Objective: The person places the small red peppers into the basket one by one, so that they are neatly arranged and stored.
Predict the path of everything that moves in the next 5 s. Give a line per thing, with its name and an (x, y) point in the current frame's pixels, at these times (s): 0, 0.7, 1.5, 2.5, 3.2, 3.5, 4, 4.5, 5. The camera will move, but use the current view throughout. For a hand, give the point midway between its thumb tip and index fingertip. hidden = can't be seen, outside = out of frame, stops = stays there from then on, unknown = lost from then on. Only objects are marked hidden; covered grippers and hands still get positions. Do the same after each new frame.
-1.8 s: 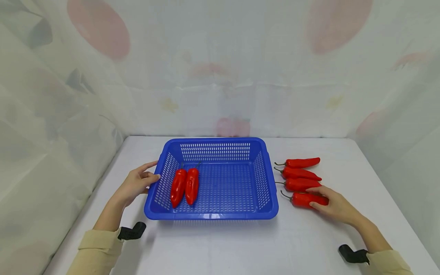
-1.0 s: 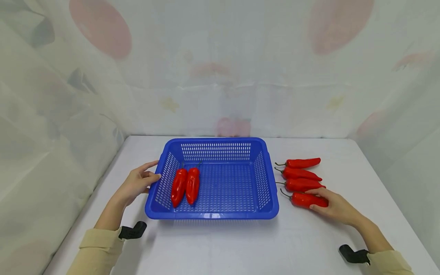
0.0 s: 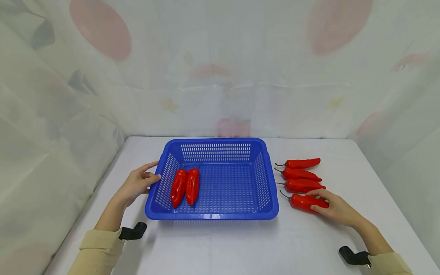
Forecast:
red pepper: (309, 203) (307, 192) (300, 178) (288, 167) (279, 158) (273, 156) (259, 156) (245, 157) (233, 161)
right hand: (305, 203) (303, 193) (297, 178) (285, 164) (275, 150) (269, 147) (255, 147) (241, 148) (228, 152)

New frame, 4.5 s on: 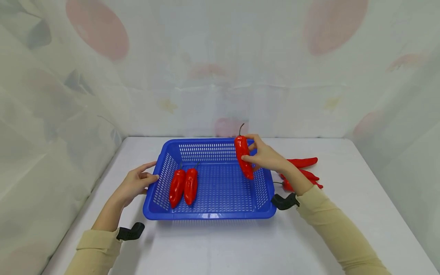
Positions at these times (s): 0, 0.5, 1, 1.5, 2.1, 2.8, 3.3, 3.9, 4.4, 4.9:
red pepper: (243, 157) (231, 160) (221, 165) (214, 171) (209, 176) (206, 181) (205, 184) stops
right hand: (239, 148) (226, 152) (215, 157) (208, 162) (202, 168) (201, 172) stops

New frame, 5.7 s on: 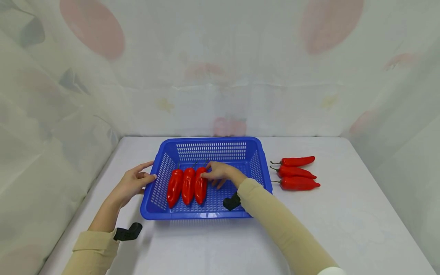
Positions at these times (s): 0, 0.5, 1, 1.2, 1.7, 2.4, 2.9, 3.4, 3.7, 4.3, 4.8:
right hand: (198, 173) (202, 167) (204, 162) (206, 160) (216, 153) (241, 148) (260, 151) (279, 159) (287, 165) (294, 175) (295, 179)

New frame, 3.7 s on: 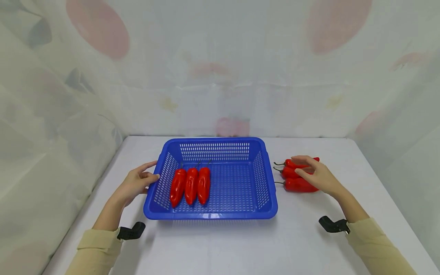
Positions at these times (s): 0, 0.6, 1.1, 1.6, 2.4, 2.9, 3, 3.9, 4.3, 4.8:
red pepper: (302, 185) (302, 185) (302, 185) (302, 186) (301, 187) (301, 183) (301, 183) (298, 172) (296, 167) (292, 163)
right hand: (291, 166) (298, 176) (299, 180) (297, 184) (296, 187) (295, 184) (295, 183) (294, 171) (292, 165) (288, 157)

